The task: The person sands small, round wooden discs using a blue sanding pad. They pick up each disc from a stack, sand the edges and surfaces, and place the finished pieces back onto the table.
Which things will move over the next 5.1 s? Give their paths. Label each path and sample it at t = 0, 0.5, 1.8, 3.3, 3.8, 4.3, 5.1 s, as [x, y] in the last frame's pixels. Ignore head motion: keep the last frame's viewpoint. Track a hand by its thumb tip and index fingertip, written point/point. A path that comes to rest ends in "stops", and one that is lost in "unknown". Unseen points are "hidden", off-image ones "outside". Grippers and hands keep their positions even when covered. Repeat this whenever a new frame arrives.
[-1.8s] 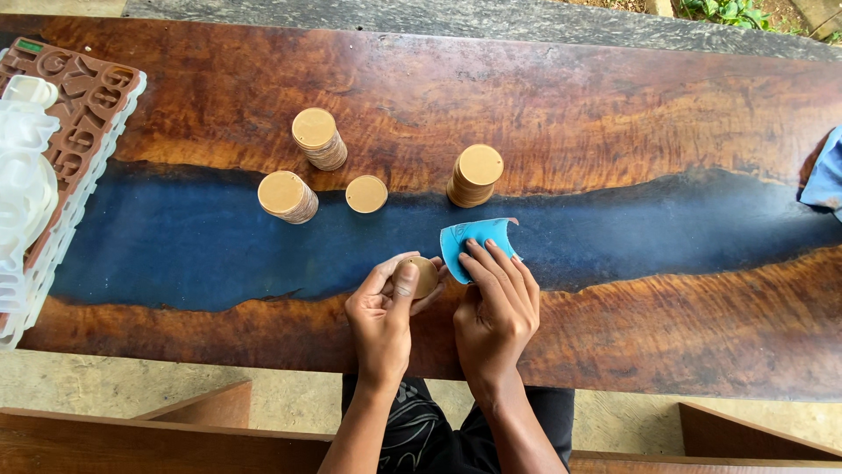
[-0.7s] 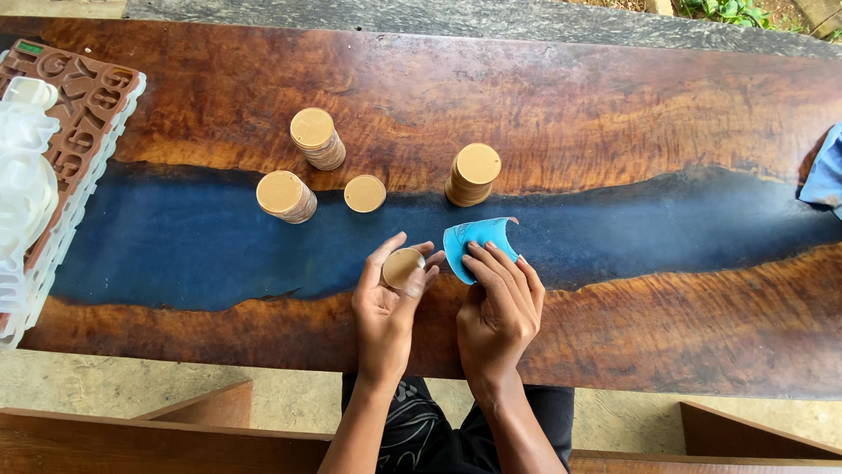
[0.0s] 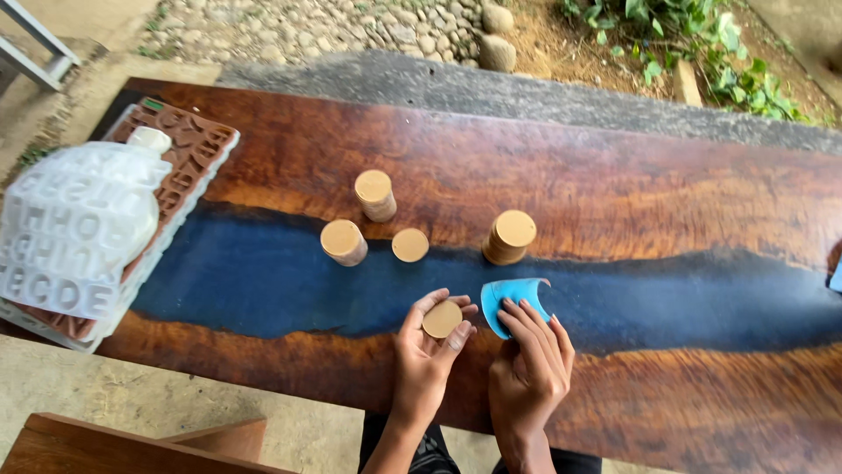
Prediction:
blue sanding pad: [513, 304] [512, 302] [592, 320] [595, 318] [578, 322] [572, 321] [565, 334]
round wooden disc: [442, 319] [417, 250] stops
round wooden disc: [516, 228] [516, 228] [516, 228] [538, 338] [528, 331] [527, 325] hidden
left hand: [467, 326]/[451, 294] [440, 258]/[417, 230] [509, 255]/[506, 228] [522, 345]/[536, 325] [521, 340]/[533, 324] [519, 333]/[524, 321] [524, 352]/[528, 340]
right hand: [525, 332]/[497, 317] [520, 328]/[494, 318] [605, 349]/[581, 329] [610, 348]/[591, 327] [600, 352]/[573, 333] [594, 353]/[570, 334] [535, 368]/[534, 335]

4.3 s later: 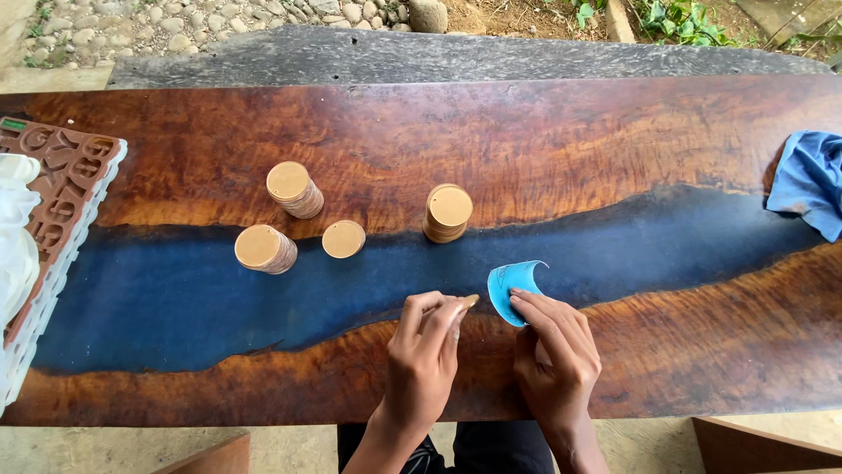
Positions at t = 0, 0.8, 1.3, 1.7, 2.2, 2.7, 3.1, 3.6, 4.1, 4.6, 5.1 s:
blue sanding pad: [514, 290] [506, 306] [498, 297] [497, 292] [502, 285] [505, 288] [478, 302] [489, 300] [498, 302] [461, 303] [475, 295]
round wooden disc: [467, 303] hidden hidden hidden hidden [443, 320] [435, 328] [443, 327] [442, 323] [437, 323] [432, 323]
left hand: [460, 313]/[463, 300] [469, 332]/[471, 319] [463, 323]/[464, 311] [459, 323]/[462, 311] [466, 323]/[466, 309] [444, 328]/[440, 317] [443, 333]/[440, 326] [447, 335]/[441, 334] [443, 331]/[433, 326] [433, 332]/[426, 338] [440, 330]/[429, 333]
right hand: [541, 318]/[512, 304] [482, 347]/[474, 314] [470, 349]/[469, 305] [473, 346]/[469, 300] [482, 329]/[476, 288] [516, 357]/[483, 287] [488, 357]/[454, 304] [486, 344]/[463, 295] [500, 352]/[473, 298] [444, 350]/[436, 310] [483, 345]/[450, 293]

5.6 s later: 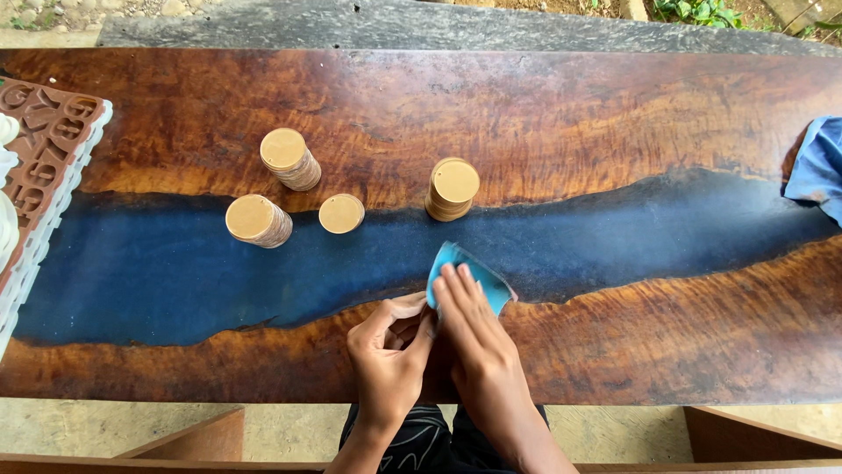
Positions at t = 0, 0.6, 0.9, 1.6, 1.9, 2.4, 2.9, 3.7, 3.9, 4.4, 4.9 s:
blue sanding pad: [470, 279] [454, 301] [477, 276] [469, 277] [466, 282] [459, 298] [481, 278] [468, 292] [492, 280] stops
left hand: [436, 312]/[434, 304] [430, 317]/[430, 315] [440, 310]/[430, 312] [436, 307]/[430, 311] [432, 309]/[412, 294] [427, 305]/[427, 297] [439, 313]/[439, 304] [432, 310]/[439, 305] [440, 312]/[436, 308] [444, 314]/[428, 336] [435, 312]/[417, 306]
right hand: [471, 330]/[438, 285] [434, 348]/[418, 308] [471, 321]/[450, 275] [478, 332]/[439, 281] [464, 329]/[434, 288] [446, 345]/[425, 306] [492, 346]/[452, 280] [449, 339]/[433, 301] [490, 334]/[465, 277] [483, 326]/[462, 280] [492, 335]/[464, 281]

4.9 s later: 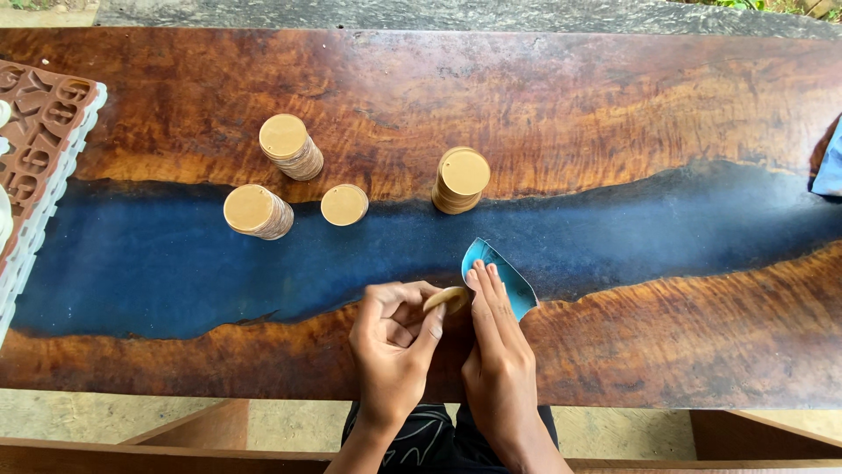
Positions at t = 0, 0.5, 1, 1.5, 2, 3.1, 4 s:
blue sanding pad: [499, 278] [482, 283] [500, 277] [498, 279] [477, 285] [473, 297] [471, 292]
left hand: [442, 308]/[423, 302] [443, 305]/[450, 298] [450, 307]/[452, 296] [445, 306]/[439, 304] [442, 303]/[429, 316] [431, 303]/[437, 285] [410, 298]/[446, 272]
right hand: [500, 332]/[473, 276] [483, 335]/[450, 290] [499, 333]/[472, 274] [499, 331]/[469, 278] [477, 334]/[447, 295] [460, 348]/[439, 309] [470, 333]/[431, 299]

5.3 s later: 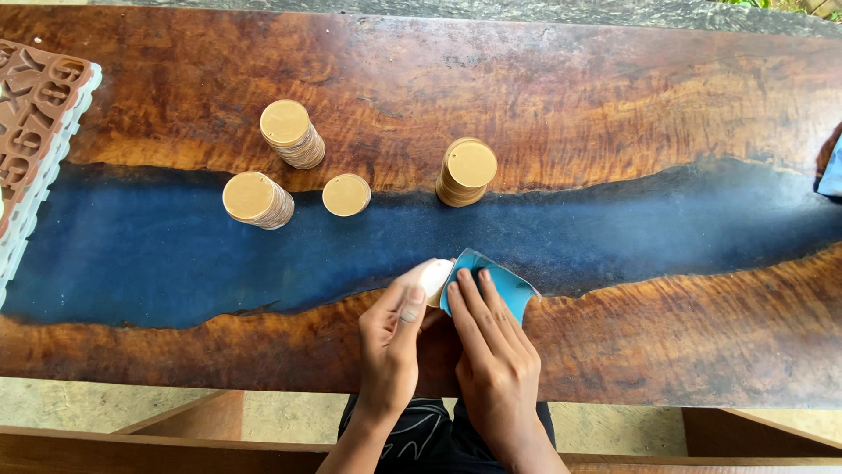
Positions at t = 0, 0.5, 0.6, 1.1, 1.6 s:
blue sanding pad: [488, 287] [507, 285] [512, 283] [518, 283] [522, 281]
left hand: [419, 291]/[441, 268] [445, 300]/[426, 252] [455, 306]/[440, 260] [464, 311]/[439, 257] [457, 297]/[425, 254]
right hand: [485, 323]/[452, 288] [503, 321]/[474, 290] [507, 321]/[477, 291] [519, 329]/[485, 290] [525, 332]/[488, 289]

